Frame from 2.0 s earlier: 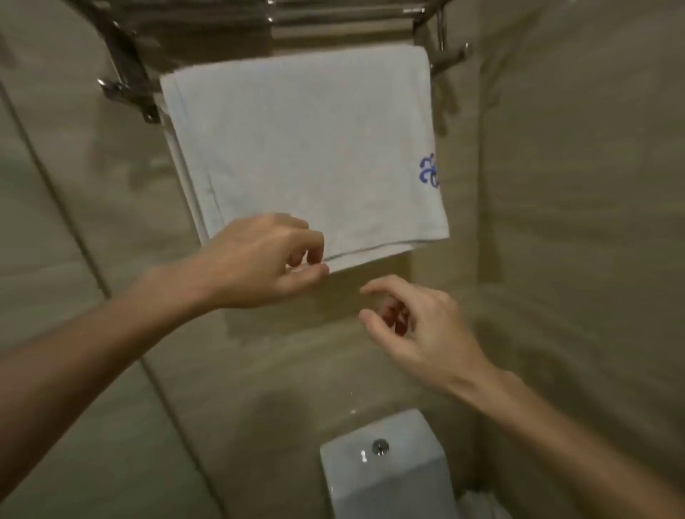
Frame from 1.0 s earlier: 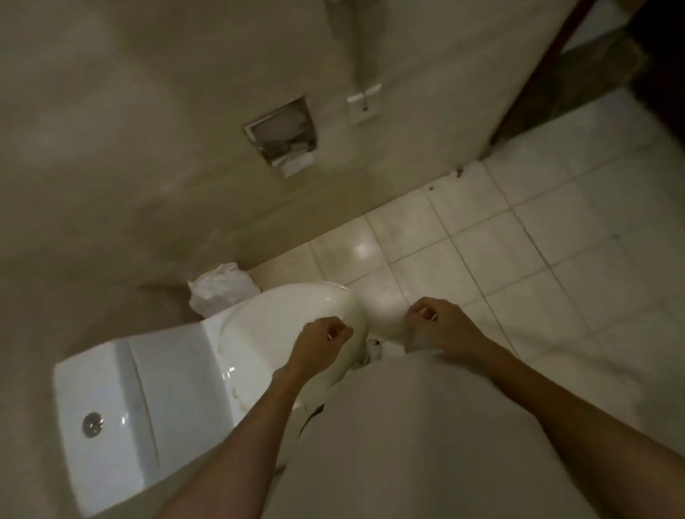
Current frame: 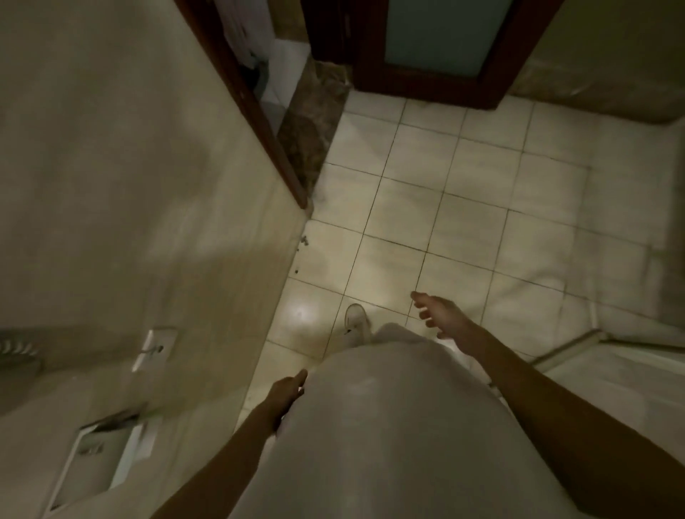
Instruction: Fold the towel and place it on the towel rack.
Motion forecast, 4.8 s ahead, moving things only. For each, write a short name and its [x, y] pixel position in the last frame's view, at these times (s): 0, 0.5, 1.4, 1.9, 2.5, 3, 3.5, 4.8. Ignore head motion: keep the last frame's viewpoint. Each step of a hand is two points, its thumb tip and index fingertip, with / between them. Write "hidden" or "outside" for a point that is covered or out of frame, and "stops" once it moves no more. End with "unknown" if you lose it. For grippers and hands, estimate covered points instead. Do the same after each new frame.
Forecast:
left hand: [302, 371]/[305, 386] [344, 201]/[342, 216] [311, 54]/[312, 63] outside outside outside outside outside
right hand: [413, 294]/[414, 309] [458, 246]/[453, 266] [390, 31]/[400, 53] outside outside outside outside outside

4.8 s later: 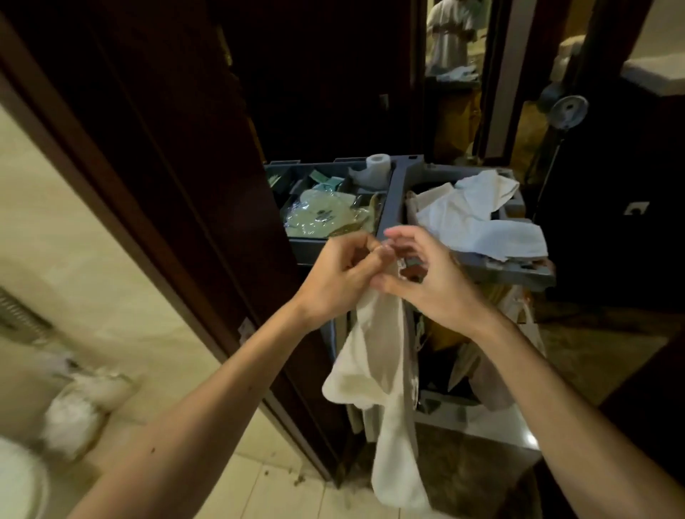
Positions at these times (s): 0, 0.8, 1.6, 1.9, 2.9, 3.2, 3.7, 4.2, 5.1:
white towel with red flower emblem: [381, 375] outside outside outside outside outside outside outside outside
left hand: [388, 249]/[383, 266] [237, 514]/outside outside outside outside outside outside outside outside
right hand: [369, 282]/[379, 240] [251, 430]/[255, 450] outside outside outside outside outside outside outside

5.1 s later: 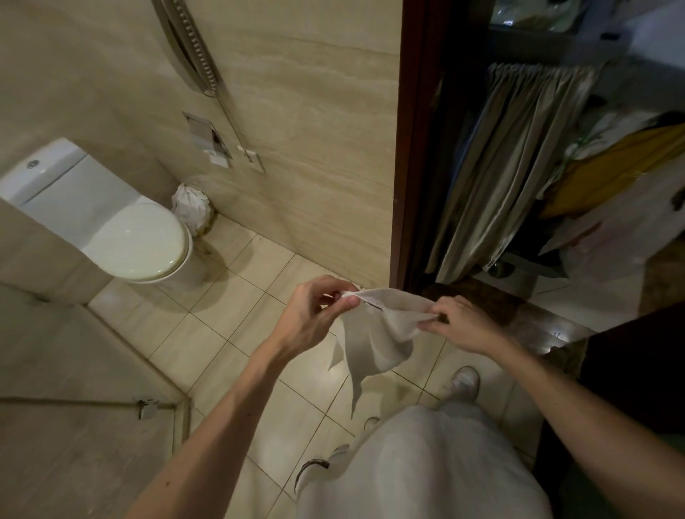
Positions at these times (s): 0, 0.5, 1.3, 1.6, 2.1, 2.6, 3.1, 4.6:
white towel with red flower emblem: [377, 332] [382, 326] [397, 292] [384, 305] [411, 312] [411, 280] [406, 310] [366, 274]
left hand: [358, 293]/[359, 295] [322, 298]/[322, 299] [329, 219]/[335, 238] [322, 221]/[328, 239] [360, 276]/[382, 285] [390, 335]/[403, 326] [377, 290]/[384, 289] [327, 259]/[322, 227]
right hand: [419, 323]/[424, 317] [420, 293]/[427, 292] [468, 235]/[452, 229] [422, 304]/[407, 286] [436, 257]/[402, 258] [466, 215]/[432, 211] [474, 238]/[423, 250] [392, 251]/[391, 204]

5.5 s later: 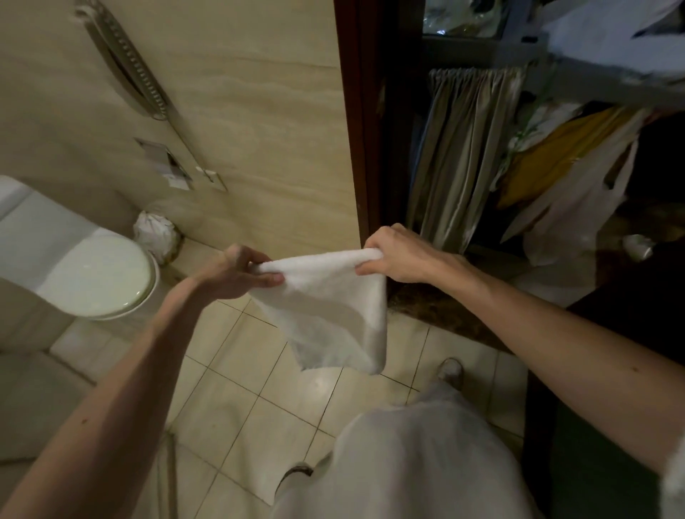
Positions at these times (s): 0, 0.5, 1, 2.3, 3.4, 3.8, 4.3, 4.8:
white towel with red flower emblem: [330, 305] [339, 286] [359, 304] [391, 329] [372, 258] [356, 273] [319, 307] [282, 327]
left hand: [282, 278]/[272, 280] [303, 272]/[288, 280] [297, 226]/[313, 232] [347, 315]/[350, 311] [290, 257]/[311, 242] [290, 248]/[294, 234] [258, 272]/[286, 279] [195, 317]/[257, 320]
right hand: [354, 270]/[374, 271] [379, 264]/[388, 258] [412, 315]/[382, 292] [417, 271]/[414, 282] [425, 228]/[427, 220] [432, 215]/[389, 243] [349, 305]/[350, 283] [303, 293]/[302, 287]

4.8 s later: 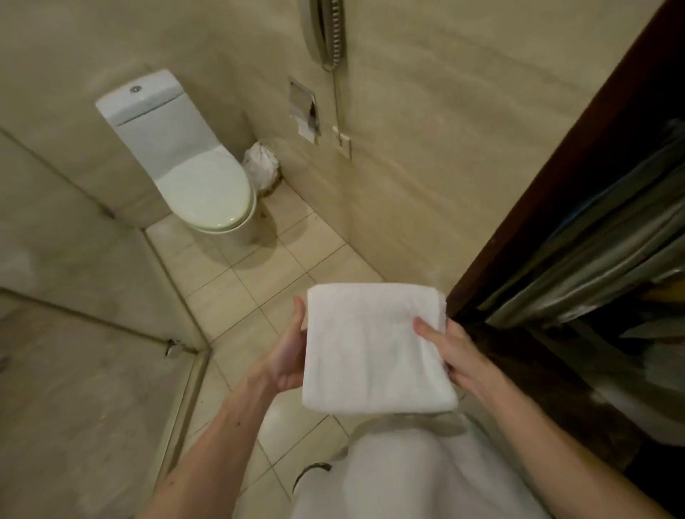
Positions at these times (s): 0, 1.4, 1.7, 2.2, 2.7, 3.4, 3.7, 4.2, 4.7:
white towel with red flower emblem: [376, 347] [52, 45] outside outside outside outside outside outside hidden
left hand: [299, 297]/[351, 324] [3, 17]/outside outside outside outside outside outside outside outside
right hand: [412, 322]/[411, 314] [105, 63]/[82, 49] outside outside outside outside outside outside outside

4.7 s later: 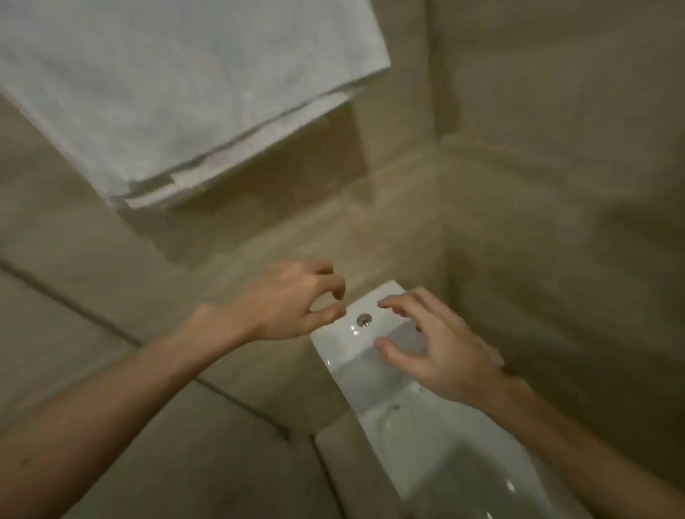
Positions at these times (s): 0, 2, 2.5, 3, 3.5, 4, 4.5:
left hand: [347, 309]/[336, 302] outside unknown

